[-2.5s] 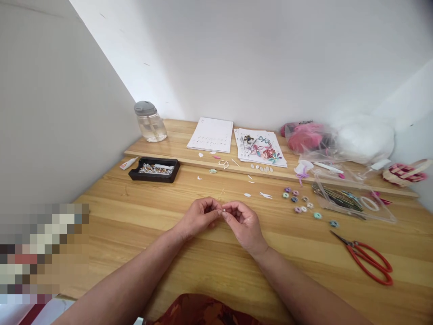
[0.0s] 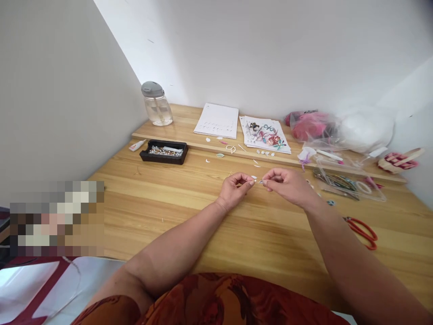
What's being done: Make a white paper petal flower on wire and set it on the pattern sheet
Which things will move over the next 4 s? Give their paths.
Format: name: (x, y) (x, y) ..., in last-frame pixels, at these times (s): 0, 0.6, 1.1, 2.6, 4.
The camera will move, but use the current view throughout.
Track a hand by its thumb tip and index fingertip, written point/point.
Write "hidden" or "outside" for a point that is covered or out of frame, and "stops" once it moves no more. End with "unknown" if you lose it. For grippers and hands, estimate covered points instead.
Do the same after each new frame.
right hand: (263, 181)/(264, 182) (260, 181)/(260, 183) (259, 177)/(258, 179) (253, 174)/(254, 176) (251, 172)/(254, 177)

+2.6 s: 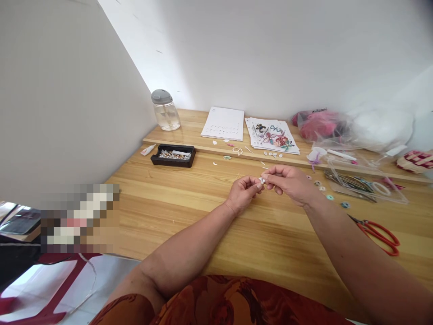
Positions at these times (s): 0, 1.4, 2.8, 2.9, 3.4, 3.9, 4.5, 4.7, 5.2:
white paper petal flower on wire: (262, 181) (261, 179) (258, 176) (258, 176) (258, 176) (253, 171) (256, 174) stops
white paper petal: (266, 153) (266, 153) (266, 153) (267, 152) (264, 152) (260, 169) (256, 176) (257, 176) hidden
left hand: (266, 184)/(261, 186) (263, 182)/(259, 185) (261, 179)/(256, 183) (261, 179)/(256, 183) (261, 178)/(256, 182) (256, 174)/(253, 178) (258, 175)/(254, 178) stops
right hand: (262, 175)/(263, 178) (260, 174)/(263, 179) (274, 152)/(272, 151) (272, 152)/(268, 152) (266, 154)/(264, 154) (264, 168)/(265, 169) (261, 173)/(263, 173) stops

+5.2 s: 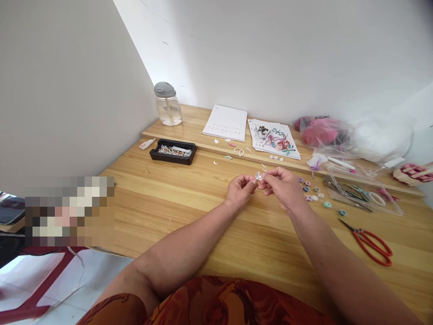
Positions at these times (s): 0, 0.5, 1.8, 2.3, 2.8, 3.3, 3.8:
white paper petal: (271, 156) (271, 156) (271, 156) (271, 156) (271, 157) (268, 161) (275, 166)
right hand: (261, 177)/(265, 176) (262, 179)/(265, 179) (268, 171)/(271, 181) (277, 156)/(277, 156) (273, 155)/(271, 157) (268, 161)/(267, 163) (277, 168)/(277, 168)

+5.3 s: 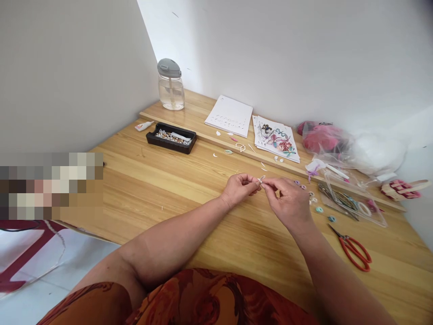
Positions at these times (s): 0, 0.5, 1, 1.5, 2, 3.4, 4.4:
right hand: (266, 185)/(262, 183) (267, 186)/(263, 183) (267, 187)/(263, 183) (266, 188)/(265, 185) (271, 183)/(270, 181) (289, 162)/(285, 161) (276, 157)/(277, 157)

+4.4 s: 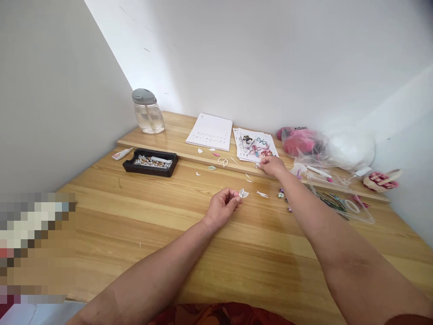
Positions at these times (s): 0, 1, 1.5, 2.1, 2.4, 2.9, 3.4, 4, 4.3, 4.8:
white paper petal flower on wire: (243, 194) (251, 207) (250, 209) (251, 212) (252, 204) (255, 209) (255, 213) (257, 217) (254, 204) (251, 203)
left hand: (243, 197)/(239, 199) (251, 211)/(246, 210) (250, 212)/(245, 211) (252, 213)/(245, 214) (252, 208)/(246, 209) (254, 212)/(247, 212) (256, 217)/(249, 214) (257, 219)/(252, 216) (252, 209)/(248, 207) (252, 209)/(247, 208)
right hand: (259, 167)/(261, 166) (254, 204)/(248, 207) (261, 206)/(251, 213) (263, 206)/(253, 214) (263, 204)/(253, 192) (252, 216)/(247, 203) (251, 210)/(254, 212) (249, 212)/(255, 215) (259, 200)/(258, 200) (256, 207)/(254, 209)

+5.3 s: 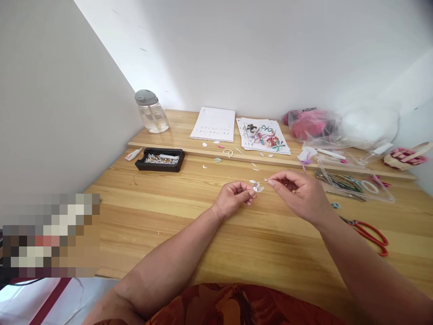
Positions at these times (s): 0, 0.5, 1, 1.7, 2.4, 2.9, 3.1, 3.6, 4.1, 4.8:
white paper petal flower on wire: (257, 188) (251, 181) (250, 180) (251, 180) (250, 180) (249, 179) (250, 180) (254, 183) stops
white paper petal: (262, 154) (262, 154) (262, 154) (259, 158) (259, 160) (270, 178) (269, 182) (257, 193) (254, 190) hidden
left hand: (256, 192)/(253, 193) (252, 186)/(248, 188) (251, 185)/(247, 187) (251, 185)/(248, 187) (250, 184)/(247, 186) (249, 184)/(247, 186) (250, 184)/(248, 187) (253, 188)/(250, 189) (253, 189)/(250, 190) (255, 191)/(252, 191)
right hand: (270, 182)/(269, 183) (273, 164)/(271, 159) (259, 164)/(261, 156) (260, 160)/(258, 160) (259, 159)/(259, 161) (271, 180)/(268, 177) (271, 190)/(267, 189) (266, 194)/(263, 196) (262, 191)/(259, 192) (262, 190)/(259, 190)

